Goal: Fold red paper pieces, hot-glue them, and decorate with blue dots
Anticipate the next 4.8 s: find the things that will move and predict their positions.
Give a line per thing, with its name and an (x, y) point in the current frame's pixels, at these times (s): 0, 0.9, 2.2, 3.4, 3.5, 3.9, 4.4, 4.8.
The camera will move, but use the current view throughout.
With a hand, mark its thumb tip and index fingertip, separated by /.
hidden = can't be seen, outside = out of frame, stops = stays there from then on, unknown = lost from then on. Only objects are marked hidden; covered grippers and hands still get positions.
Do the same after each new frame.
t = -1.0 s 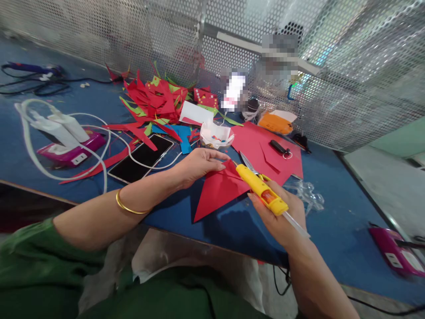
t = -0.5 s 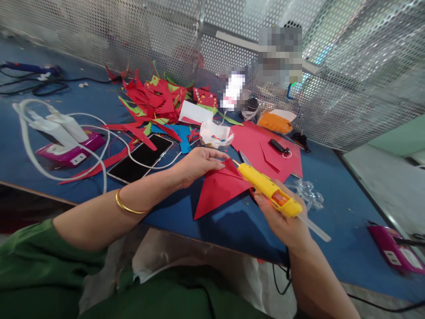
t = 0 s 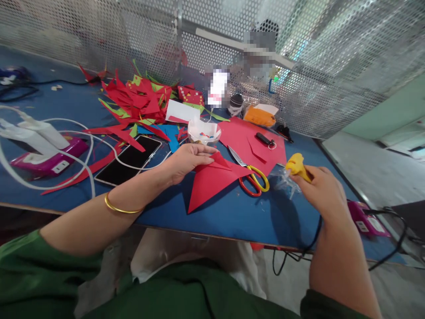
yellow hot glue gun: (297, 167) (298, 183) stops
folded red paper piece: (214, 179) (214, 184) (213, 185) (226, 185) stops
left hand: (217, 161)/(219, 153) (217, 167)/(226, 157) (225, 175)/(222, 178) (219, 173)/(218, 172) (217, 171)/(217, 171) (216, 174)/(214, 174) stops
right hand: (291, 173)/(295, 175) (233, 173)/(233, 167) (226, 168)/(225, 165) (242, 165)/(241, 166) (241, 169)/(240, 163) (237, 177)/(237, 166) stops

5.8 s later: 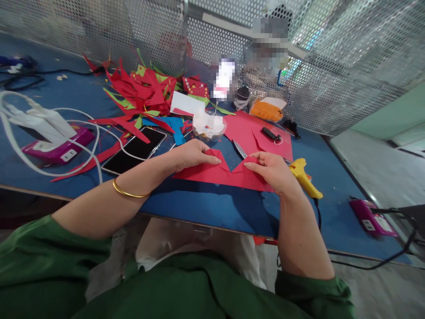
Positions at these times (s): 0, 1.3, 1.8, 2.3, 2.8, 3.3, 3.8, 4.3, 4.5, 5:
folded red paper piece: (230, 177) (222, 182) (217, 178) (215, 177) (212, 178) (226, 185) (228, 187) stops
scissors with red and yellow handles: (243, 154) (243, 154) (249, 163) (248, 149) (252, 147) stops
left hand: (225, 163)/(211, 166) (215, 164)/(213, 165) (211, 188)/(215, 174) (206, 180)/(213, 176) (192, 170)/(189, 157) (206, 194)/(206, 183) (222, 195)/(224, 191) (221, 192)/(223, 192) (226, 193)/(226, 194) (229, 191)/(226, 193)
right hand: (243, 164)/(244, 160) (248, 158)/(246, 157) (258, 173)/(258, 167) (254, 158)/(260, 153) (233, 196)/(232, 187) (253, 195)/(246, 193) (255, 195)/(251, 197) (236, 196)/(230, 195) (237, 196)/(232, 196) (240, 193)/(239, 196)

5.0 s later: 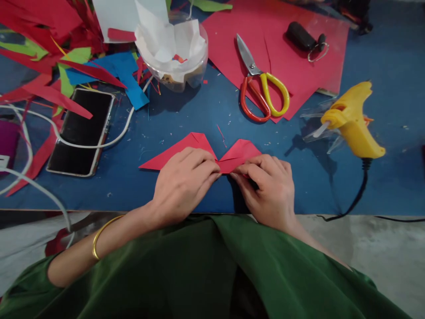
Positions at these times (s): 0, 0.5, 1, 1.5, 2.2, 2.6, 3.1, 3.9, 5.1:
left hand: (219, 171)/(217, 172) (221, 168)/(216, 169) (221, 171)/(225, 166) (229, 190)/(230, 171) (237, 202)/(238, 175) (242, 203)/(241, 172) (244, 206)/(251, 169) (246, 205)/(253, 171) (233, 182)/(238, 159)
right hand: (235, 171)/(235, 173) (234, 170)/(239, 174) (237, 167)/(242, 172) (245, 170)/(249, 175) (257, 170)/(259, 175) (258, 170)/(262, 175) (265, 171)/(267, 176) (280, 172)/(284, 178) (264, 199)/(275, 178)

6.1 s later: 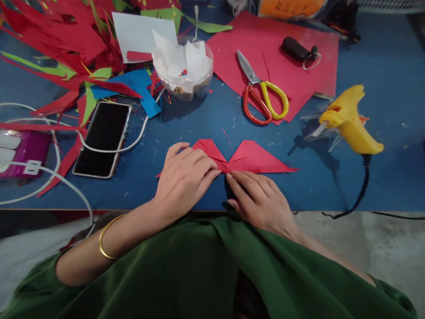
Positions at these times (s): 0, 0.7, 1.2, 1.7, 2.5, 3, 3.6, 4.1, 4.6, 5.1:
left hand: (217, 167)/(213, 173) (208, 166)/(202, 174) (216, 172)/(213, 174) (216, 168)/(213, 175) (214, 167)/(207, 173) (213, 177)/(223, 171) (228, 198)/(226, 172) (228, 198)/(226, 172) (225, 196)/(227, 174) (202, 171)/(204, 173)
right hand: (229, 198)/(228, 177) (224, 198)/(224, 174) (236, 193)/(228, 172) (227, 168)/(228, 171) (228, 169)/(230, 172) (227, 168)/(230, 171) (231, 167)/(233, 167) (254, 166)/(259, 166) (292, 172)/(295, 163) (225, 198)/(214, 181)

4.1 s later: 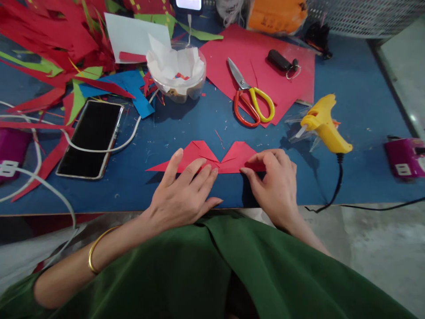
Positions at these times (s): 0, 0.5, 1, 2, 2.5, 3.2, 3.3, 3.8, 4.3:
left hand: (221, 196)/(219, 171) (218, 194)/(220, 173) (196, 170)/(197, 172) (193, 166)/(187, 174) (193, 166)/(187, 174) (176, 164)/(170, 174) (176, 165)/(170, 174) (175, 165)/(167, 174) (159, 165)/(152, 174)
right hand: (245, 165)/(250, 165) (279, 170)/(281, 161) (218, 196)/(208, 179) (214, 199)/(204, 181) (212, 200)/(198, 179) (208, 200)/(196, 179) (207, 200)/(196, 179) (193, 204)/(180, 179) (194, 203)/(182, 179)

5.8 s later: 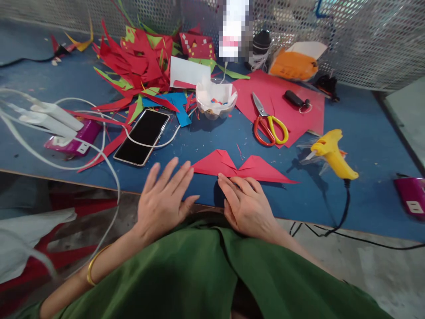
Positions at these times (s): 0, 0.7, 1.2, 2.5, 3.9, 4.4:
folded red paper piece: (237, 172) (238, 172) (238, 171) (237, 168) (245, 166) (221, 151)
left hand: (196, 195)/(197, 170) (220, 202)/(218, 175) (229, 200)/(227, 175) (256, 207)/(259, 179) (252, 168)/(258, 153) (273, 106)/(279, 104)
right hand: (224, 201)/(218, 179) (253, 201)/(251, 180) (278, 186)/(281, 174) (274, 173)/(274, 168) (268, 180)/(259, 178) (265, 169)/(259, 172)

